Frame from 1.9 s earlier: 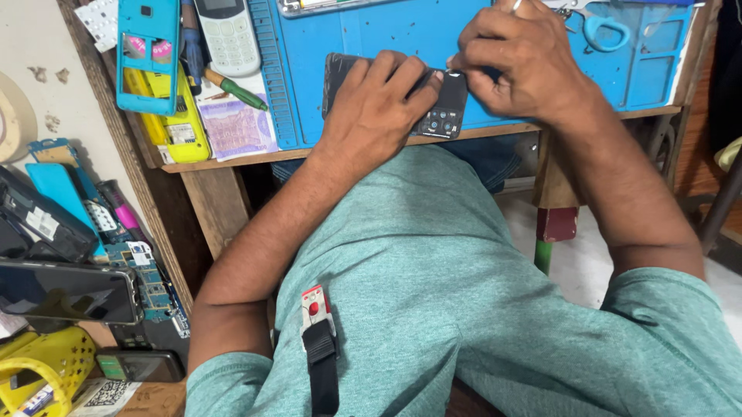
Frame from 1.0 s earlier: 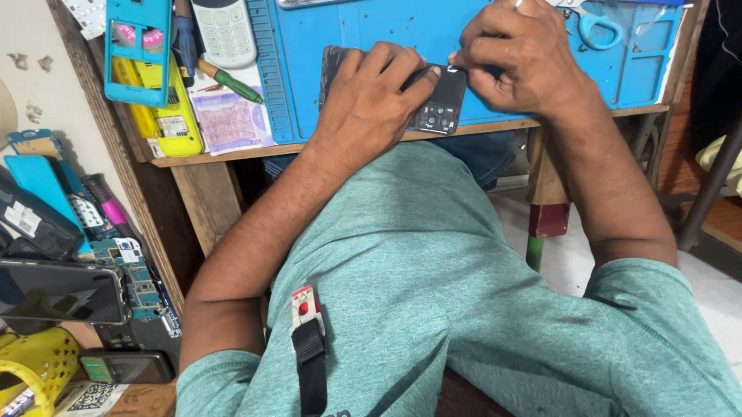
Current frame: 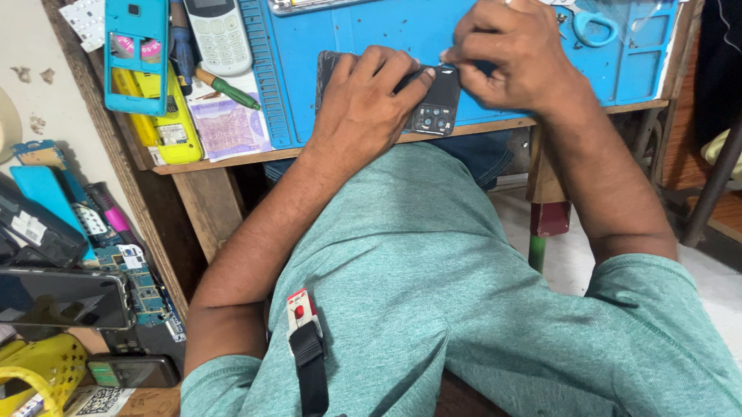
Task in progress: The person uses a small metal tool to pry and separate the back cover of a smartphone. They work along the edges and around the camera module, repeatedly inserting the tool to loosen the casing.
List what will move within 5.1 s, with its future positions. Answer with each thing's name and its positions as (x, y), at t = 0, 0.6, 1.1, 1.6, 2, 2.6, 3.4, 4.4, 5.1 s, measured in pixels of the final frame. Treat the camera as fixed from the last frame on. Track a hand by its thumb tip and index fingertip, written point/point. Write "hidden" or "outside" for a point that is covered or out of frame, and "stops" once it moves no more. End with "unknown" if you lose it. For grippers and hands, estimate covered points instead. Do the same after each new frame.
left hand: (420, 97)/(427, 72) (417, 98)/(428, 73) (418, 97)/(425, 71) (419, 95)/(428, 71) (422, 95)/(429, 72) (421, 95)/(430, 70) (420, 96)/(429, 71) (427, 74)/(423, 70) (434, 64)/(427, 63)

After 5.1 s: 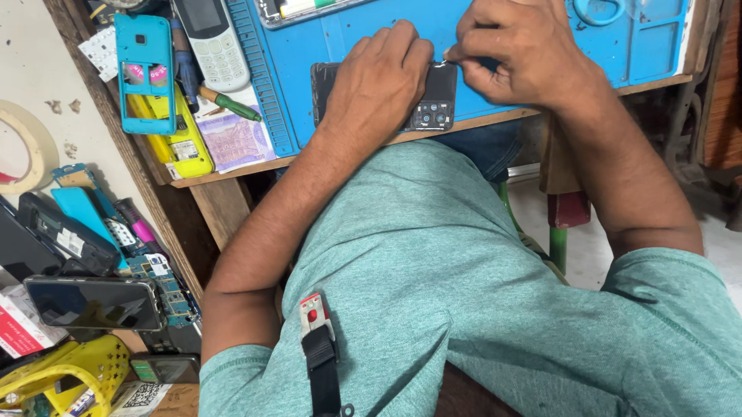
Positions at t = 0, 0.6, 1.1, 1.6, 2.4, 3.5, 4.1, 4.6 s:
left hand: (425, 60)/(419, 59) (427, 61)/(419, 59) (424, 66)/(430, 49) (429, 66)/(425, 59) (431, 67)/(434, 55) (424, 54)/(417, 43) (425, 83)/(438, 61) (427, 87)/(436, 69)

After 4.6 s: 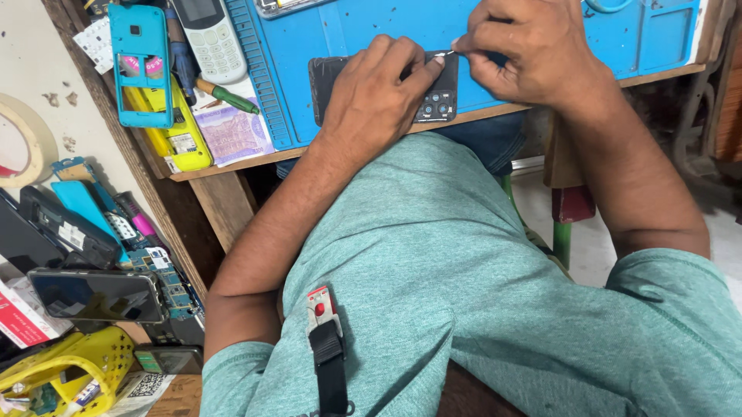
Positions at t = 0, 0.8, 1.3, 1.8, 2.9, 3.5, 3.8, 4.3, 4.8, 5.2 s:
small metal pry blade: (450, 51) (445, 44) (442, 44) (443, 47) (448, 49) (474, 29) (466, 75) (471, 74) (461, 70) (464, 87)
left hand: (429, 80)/(439, 62) (430, 83)/(437, 62) (432, 80)/(437, 62) (431, 85)/(437, 65) (436, 64)/(433, 45) (438, 52)/(432, 50) (440, 53)/(435, 44) (397, 81)/(395, 70) (454, 178)/(456, 169) (436, 154)/(428, 120)
right hand: (477, 49)/(470, 49) (467, 40)/(468, 46) (459, 39)/(470, 48) (464, 46)/(464, 50) (470, 48)/(467, 49) (496, 34)/(483, 24) (477, 70)/(458, 65) (474, 68)/(460, 59) (457, 78)/(455, 56) (461, 74)/(454, 63)

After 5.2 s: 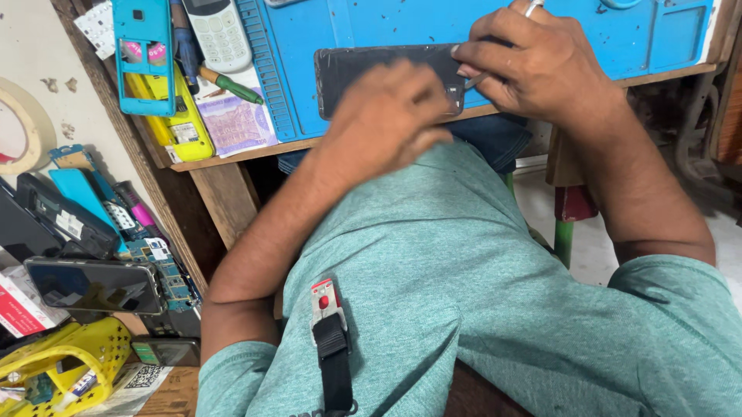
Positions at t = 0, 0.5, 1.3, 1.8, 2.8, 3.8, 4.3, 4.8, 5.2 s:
black smartphone back cover: (390, 81) (393, 74) (388, 53) stops
small metal pry blade: (473, 81) (500, 28) (466, 36) (472, 52) (471, 50) (470, 43) (469, 41) (469, 25) (469, 42)
left hand: (442, 148)/(436, 114) (437, 118)/(434, 27) (451, 72)/(451, 2) stops
right hand: (470, 69)/(465, 57) (532, 36)/(504, 23) (502, 36)/(483, 36) (496, 50)/(496, 58) (495, 45)/(490, 50) (490, 45)/(487, 48) (490, 42)/(480, 40) (487, 31)/(480, 29) (486, 48)/(480, 47)

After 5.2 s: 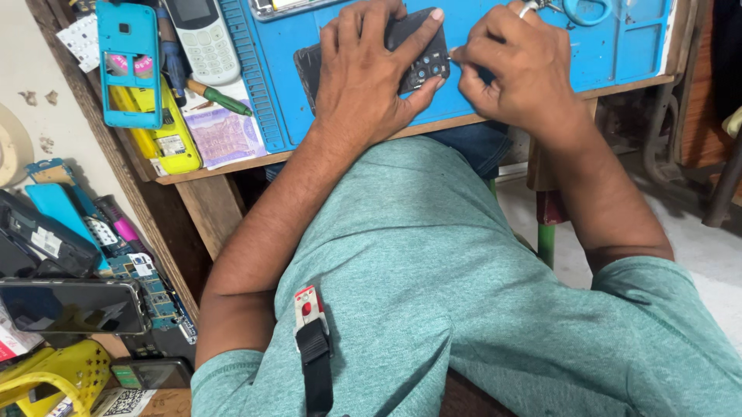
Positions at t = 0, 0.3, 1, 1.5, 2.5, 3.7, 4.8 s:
small metal pry blade: (452, 57) (449, 44) (448, 46) (449, 51) (452, 56) (453, 65) (451, 76)
left hand: (439, 82)/(437, 18) (440, 83)/(438, 17) (440, 85)/(437, 17) (440, 85)/(435, 19) (445, 82)/(440, 42) (424, 93)/(437, 47) (403, 92)/(426, 36)
right hand: (468, 62)/(463, 61) (469, 53)/(460, 54) (464, 51)/(462, 52) (464, 49)/(469, 57) (473, 55)/(465, 60) (479, 67)/(469, 70) (472, 80)/(459, 82)

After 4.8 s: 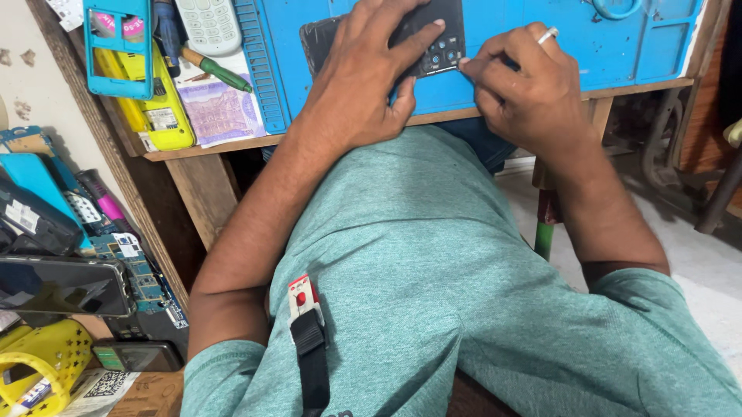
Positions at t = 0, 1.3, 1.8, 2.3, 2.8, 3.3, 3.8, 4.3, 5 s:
black smartphone back cover: (383, 44) (398, 228) (393, 95) (407, 27) (422, 11) stops
small metal pry blade: (461, 67) hidden (480, 90) (490, 13) (501, 5) (504, 2) (492, 12) stops
left hand: (411, 82)/(440, 24) (413, 259)/(406, 212) (403, 107)/(405, 64) (445, 66)/outside (458, 50)/outside (458, 52)/outside (460, 48)/outside (462, 47)/outside (459, 53)/outside
right hand: (483, 73)/(470, 74) (461, 245)/(453, 223) (493, 106)/(482, 91) (504, 26)/(503, 19) (512, 18)/(513, 13) (511, 16)/(512, 7) (498, 27)/(501, 24) (505, 20)/(509, 20) (500, 24)/(502, 23)

